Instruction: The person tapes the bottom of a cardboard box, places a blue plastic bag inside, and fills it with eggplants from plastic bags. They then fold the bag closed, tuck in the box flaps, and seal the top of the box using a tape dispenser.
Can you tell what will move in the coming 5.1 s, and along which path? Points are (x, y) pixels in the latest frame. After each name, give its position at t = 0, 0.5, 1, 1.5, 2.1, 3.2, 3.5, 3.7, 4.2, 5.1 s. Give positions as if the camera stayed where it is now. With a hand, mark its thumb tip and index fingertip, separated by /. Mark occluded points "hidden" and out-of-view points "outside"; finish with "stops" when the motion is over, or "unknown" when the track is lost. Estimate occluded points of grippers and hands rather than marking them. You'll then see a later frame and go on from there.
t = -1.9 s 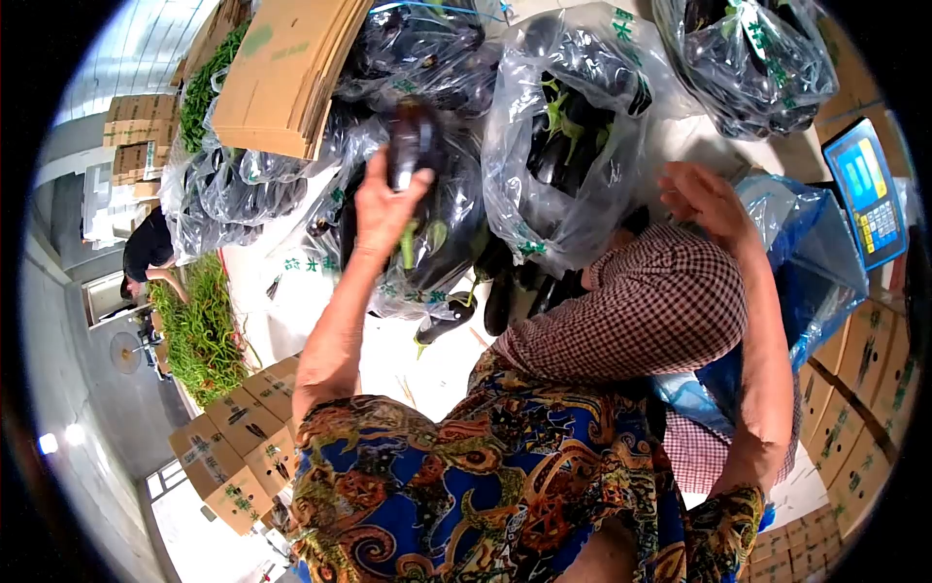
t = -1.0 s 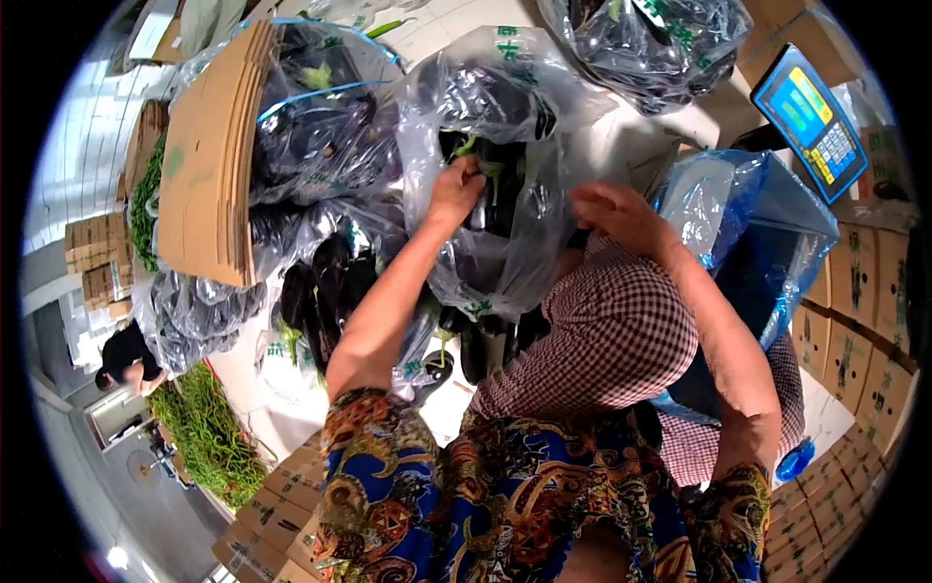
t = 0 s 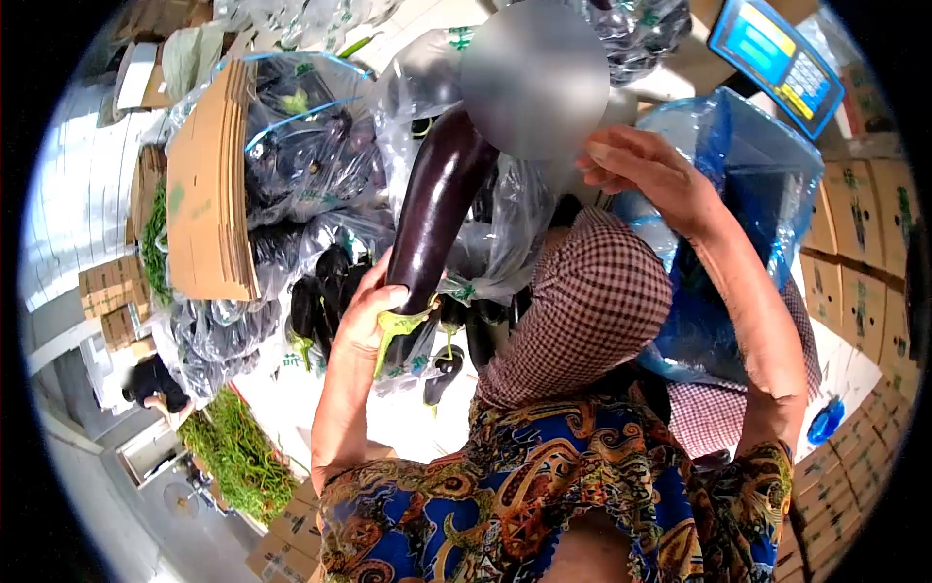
long purple eggplant: (440, 204) (783, 179) (864, 382) (722, 431) (711, 455) hidden hidden hidden hidden hidden
thick dark eggplant: hidden hidden hidden hidden hidden hidden hidden hidden (516, 126) (480, 182)
left hand: (402, 290)/(425, 245) (697, 252)/(713, 131) (790, 406)/(808, 361) (777, 363)/(780, 350) (751, 337)/(753, 321) (359, 199)/(361, 190) (450, 216)/(452, 202) (462, 158)/(465, 152) (535, 124)/(518, 105) (435, 228)/(458, 199)
right hand: (605, 141)/(582, 147) (798, 209)/(774, 152) (862, 405)/(869, 355) (722, 433)/(721, 422) (702, 448)/(704, 464) (814, 373)/(817, 358) (787, 328)/(787, 309) (743, 304)/(745, 282) (695, 272)/(691, 250) (694, 268)/(690, 243)

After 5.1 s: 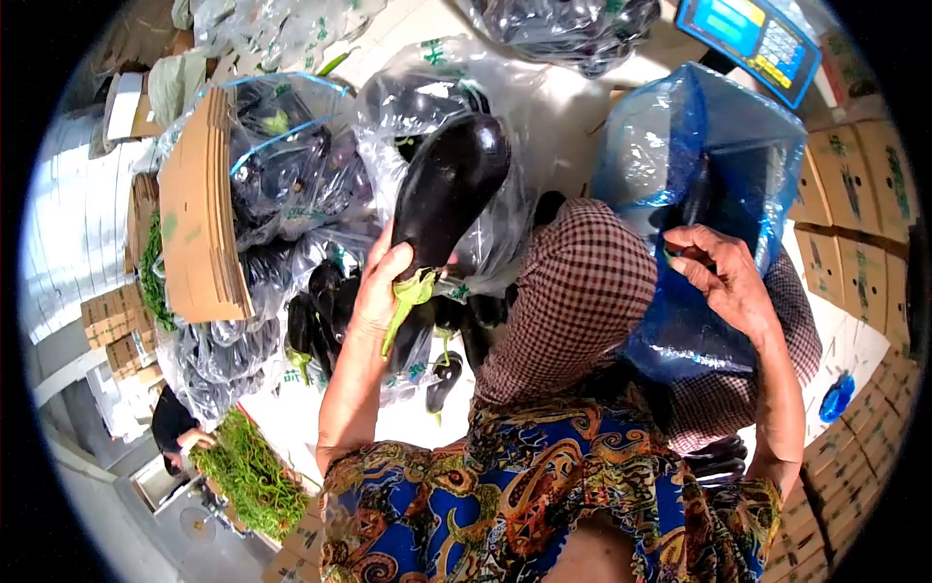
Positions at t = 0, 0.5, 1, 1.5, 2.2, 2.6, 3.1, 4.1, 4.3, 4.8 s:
thick dark eggplant: (447, 192) (705, 225) (760, 283) (701, 238) (691, 252) (691, 266) (697, 252) hidden hidden (701, 229)
dark purple eggplant: hidden hidden hidden hidden hidden (399, 120) (414, 195) (320, 353) (305, 352) (310, 344)
left hand: (402, 244)/(428, 211) (618, 234)/(716, 170) (738, 232)/(780, 173) (598, 162)/(600, 154) (390, 143)/(379, 137) (413, 120)/(386, 118) (374, 216)/(414, 203) (343, 378)/(300, 366) (324, 365)/(288, 363) (400, 252)/(397, 235)
right hand: (680, 264)/(675, 237) (838, 207)/(764, 183) (791, 286)/(754, 262) (696, 230)/(721, 220) (653, 263)/(702, 225) (658, 278)/(699, 242) (667, 261)/(698, 227) (694, 242)/(700, 226) (693, 241)/(698, 222) (685, 247)/(700, 229)

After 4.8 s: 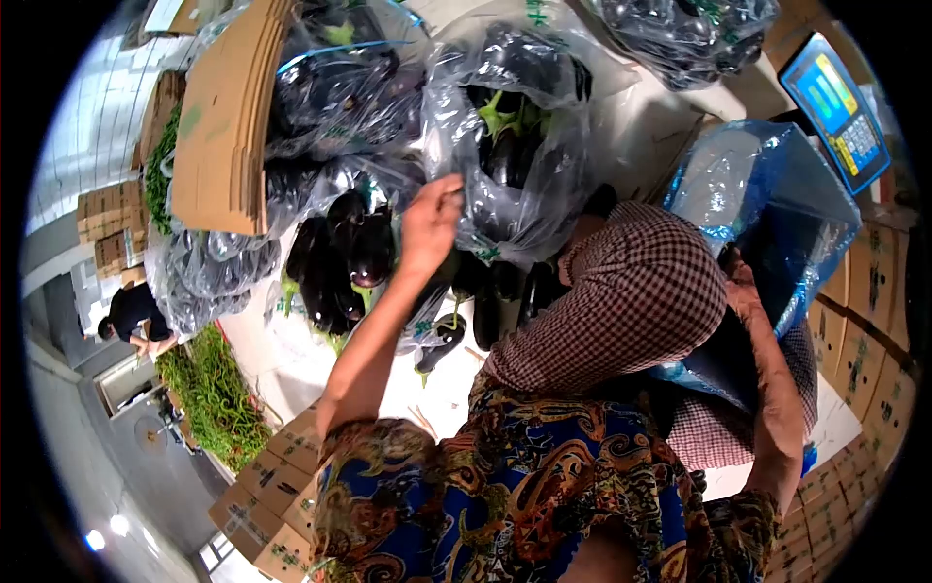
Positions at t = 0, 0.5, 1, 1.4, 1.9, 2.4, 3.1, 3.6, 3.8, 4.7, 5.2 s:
thick dark eggplant: (727, 259) (718, 268) (709, 277) (710, 273) (706, 263) (706, 263) (706, 263) (706, 263) (706, 263) hidden hidden
glossy dark eggplant: hidden (502, 155) (506, 159) (498, 158) (520, 200) (502, 298) (750, 281) (736, 282) (762, 279) stops
long creased eggplant: hidden (578, 160) (578, 160) (578, 160) (578, 160) hidden hidden hidden hidden (571, 170) (548, 173)
clear plastic bag with green print: (513, 131) (530, 138) (533, 135) (554, 125) (554, 125) (554, 125) (554, 125) (554, 125) (554, 125) (550, 133) (546, 139)
left hand: (454, 197)/(455, 179) (596, 195)/(598, 185) (553, 158)/(533, 141) (494, 95)/(504, 76) (566, 96)/(571, 128) (609, 158)/(590, 114) (778, 246)/(766, 208) (762, 257)/(755, 238) (794, 219)/(782, 217) (582, 133)/(567, 120) (560, 165)/(532, 162)
right hand: (709, 271)/(725, 259) (694, 278)/(728, 256) (688, 283)/(725, 263) (690, 276)/(712, 271) (757, 279)/(755, 264) (775, 303)/(769, 294) (762, 316)/(764, 290) (778, 304)/(782, 303) (782, 303)/(787, 295) (618, 166)/(607, 140) (634, 172)/(620, 150)

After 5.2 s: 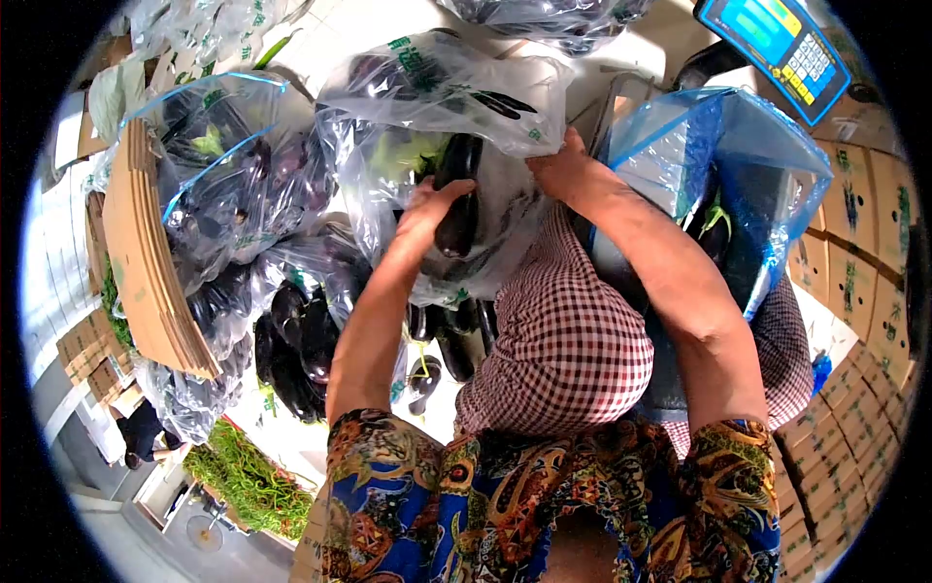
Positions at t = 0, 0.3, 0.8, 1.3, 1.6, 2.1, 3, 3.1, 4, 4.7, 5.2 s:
long creased eggplant: (457, 194) (407, 246) (422, 486) (629, 176) (748, 238) (450, 207) (390, 423) (385, 428) hidden hidden hidden
large glossy eggplant: hidden hidden hidden hidden hidden hidden hidden hidden hidden (419, 135) (438, 160)
left hand: (465, 184)/(439, 185) (376, 220)/(422, 226) (247, 366)/(432, 322) (285, 163)/(524, 86) (692, 158)/(658, 65) unknown
right hand: (545, 162)/(524, 142) (511, 176)/(492, 144) (502, 197)/(460, 173) (700, 262)/(748, 234) (711, 275)/(763, 262) (698, 245)/(748, 204) (670, 239)/(664, 215) (673, 242)/(664, 211) (678, 247)/(671, 217) (655, 279)/(653, 245) (649, 271)/(650, 246)

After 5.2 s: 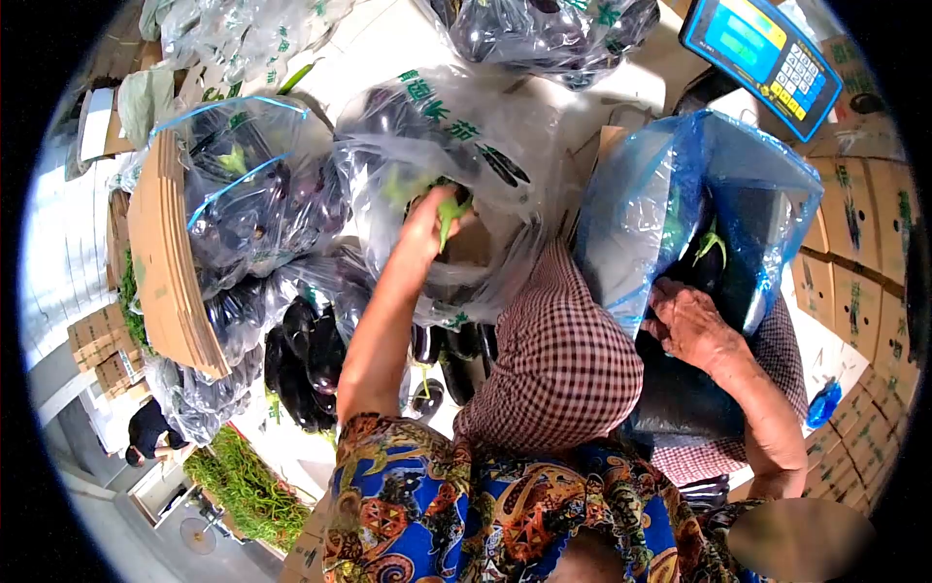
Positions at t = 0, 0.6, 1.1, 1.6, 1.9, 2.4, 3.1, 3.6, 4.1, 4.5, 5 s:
large glossy eggplant: (449, 200) (426, 264) (774, 335) (813, 324) (782, 323) (735, 253) (705, 255) (708, 272) stops
left hand: (444, 185)/(457, 187) (378, 405)/(393, 320) (638, 448)/(676, 387) (714, 469)/(755, 413) (656, 460)/(680, 419) (649, 477)/(690, 432) (561, 299)/(575, 249) (432, 214)/(431, 200) (406, 214)/(407, 208) (397, 225)/(392, 214) (423, 224)/(411, 202)
right hand: (652, 321)/(654, 295) (670, 319)/(670, 289) (825, 414)/(804, 297) (850, 346)/(823, 295) (811, 336)/(788, 287) (741, 245)/(767, 221) (696, 235)/(739, 205) (663, 288)/(658, 262) (491, 263)/(477, 241) (481, 241)/(466, 194) (477, 257)/(471, 233)

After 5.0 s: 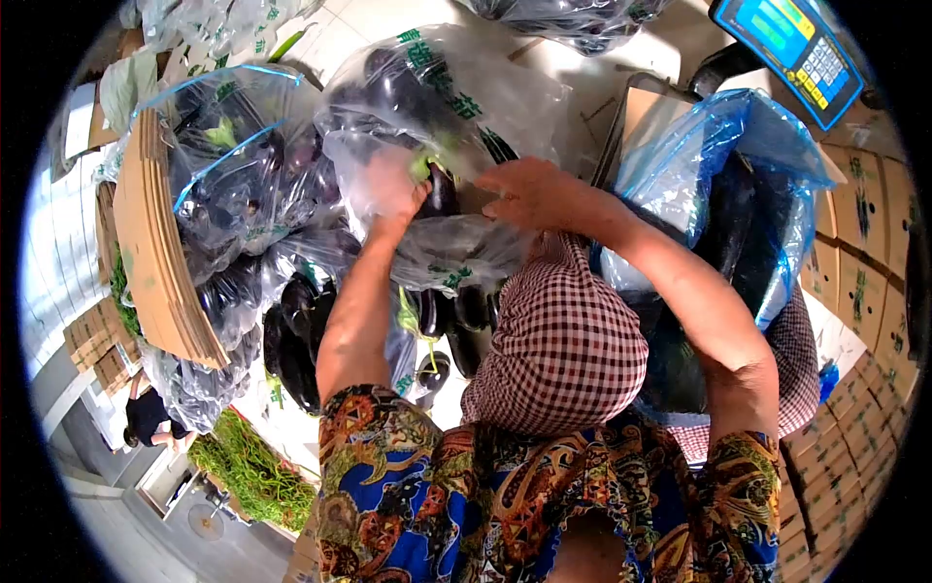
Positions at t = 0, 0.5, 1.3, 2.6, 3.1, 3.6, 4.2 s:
dark eggplant with green stem: (435, 189) (416, 246) (767, 253) (758, 206) (734, 184) (743, 188) (717, 190)
clear plastic bag with green print: (440, 153) (447, 126) stops
left hand: (426, 182)/(412, 161) (335, 261)/(295, 185) (744, 215)/(729, 92) (714, 290)/(724, 283) (693, 300)/(713, 289) (688, 291)/(710, 279) (465, 223)/(468, 221)
right hand: (492, 209)/(484, 186) (546, 170)/(528, 145) (742, 285)/(767, 206) (761, 265)/(764, 257) (857, 433)/(853, 432) unknown

